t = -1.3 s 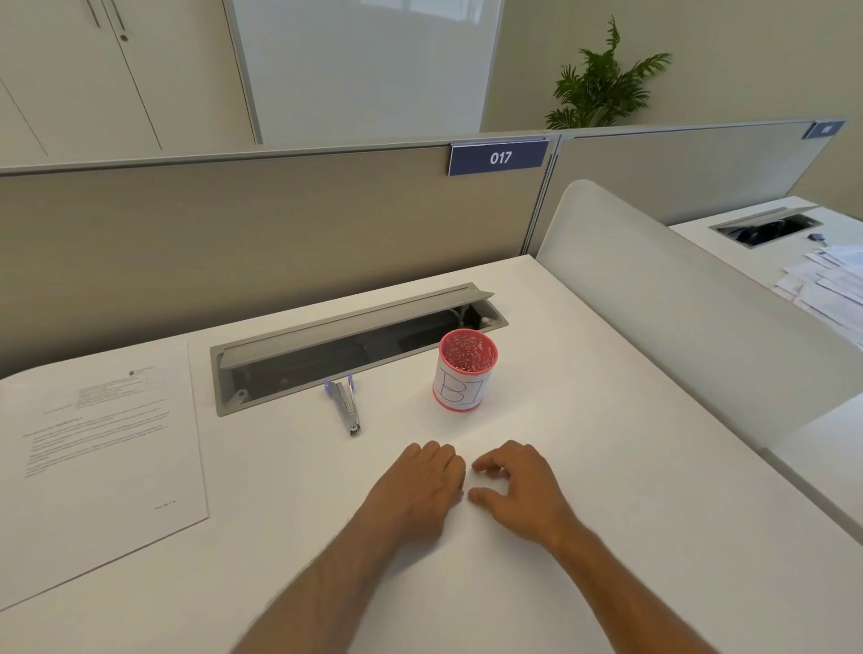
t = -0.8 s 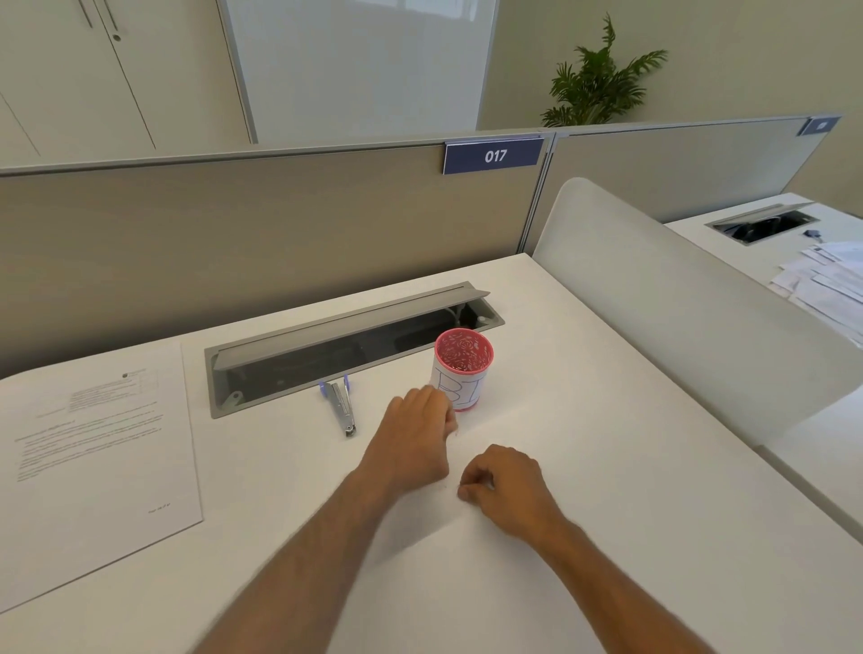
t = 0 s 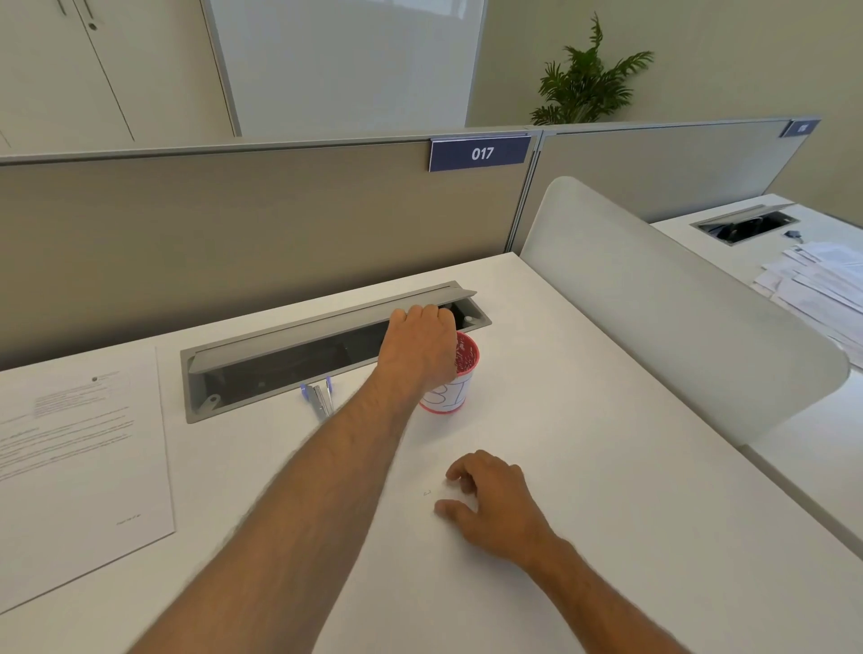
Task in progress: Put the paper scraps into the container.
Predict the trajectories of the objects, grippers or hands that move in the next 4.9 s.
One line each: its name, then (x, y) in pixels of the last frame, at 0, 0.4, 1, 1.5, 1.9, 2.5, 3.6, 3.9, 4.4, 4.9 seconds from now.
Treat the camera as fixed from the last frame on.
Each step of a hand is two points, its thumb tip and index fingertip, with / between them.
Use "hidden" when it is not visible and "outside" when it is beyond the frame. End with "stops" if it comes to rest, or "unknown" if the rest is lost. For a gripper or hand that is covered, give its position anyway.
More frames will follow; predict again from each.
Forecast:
tiny paper scrap: (426, 494) (426, 494) (426, 494) hidden hidden hidden (430, 376) hidden hidden hidden
left hand: (450, 354)/(444, 319) (450, 362)/(445, 326) (437, 432)/(435, 428) (435, 493)/(434, 485) (423, 486)/(425, 483) (417, 496)/(421, 487) (424, 386)/(425, 387) (457, 364)/(455, 341) (408, 435)/(402, 392) (399, 454)/(396, 412)
right hand: (440, 497)/(448, 485) (438, 486)/(439, 487) (450, 485)/(443, 488) (436, 496)/(439, 493) (439, 489)/(442, 494) (461, 418)/(466, 430) (452, 457)/(445, 449) (450, 493)/(434, 479) (428, 501)/(422, 484) (426, 488)/(422, 490)

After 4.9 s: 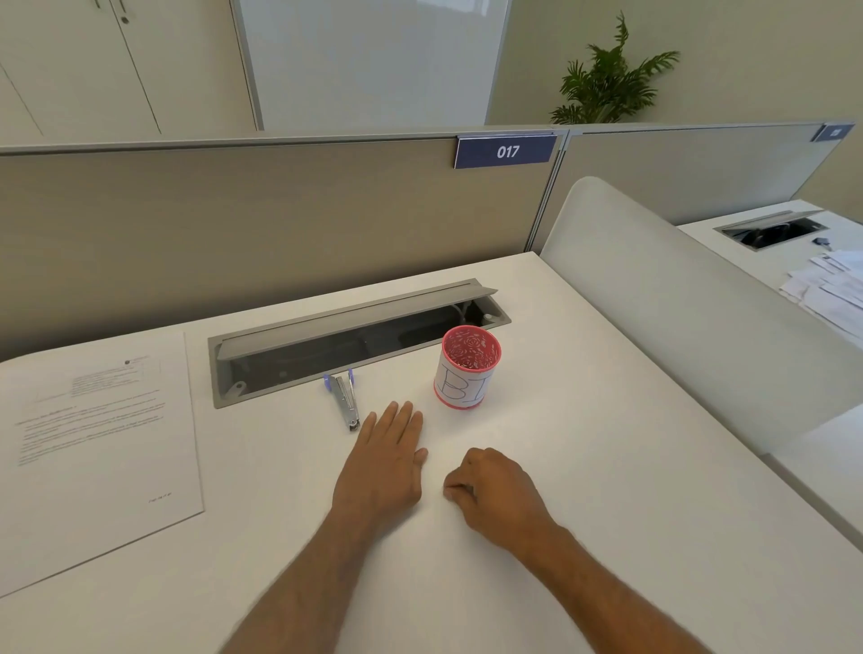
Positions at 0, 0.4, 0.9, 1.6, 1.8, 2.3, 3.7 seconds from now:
tiny paper scrap: hidden hidden hidden (439, 495) (439, 495) (439, 495) (470, 344)
right hand: (446, 481)/(441, 483) (446, 482)/(448, 482) (451, 475)/(455, 476) (480, 350)/(474, 341) (467, 381)/(466, 361) (442, 488)/(435, 475) (472, 344)/(471, 343)

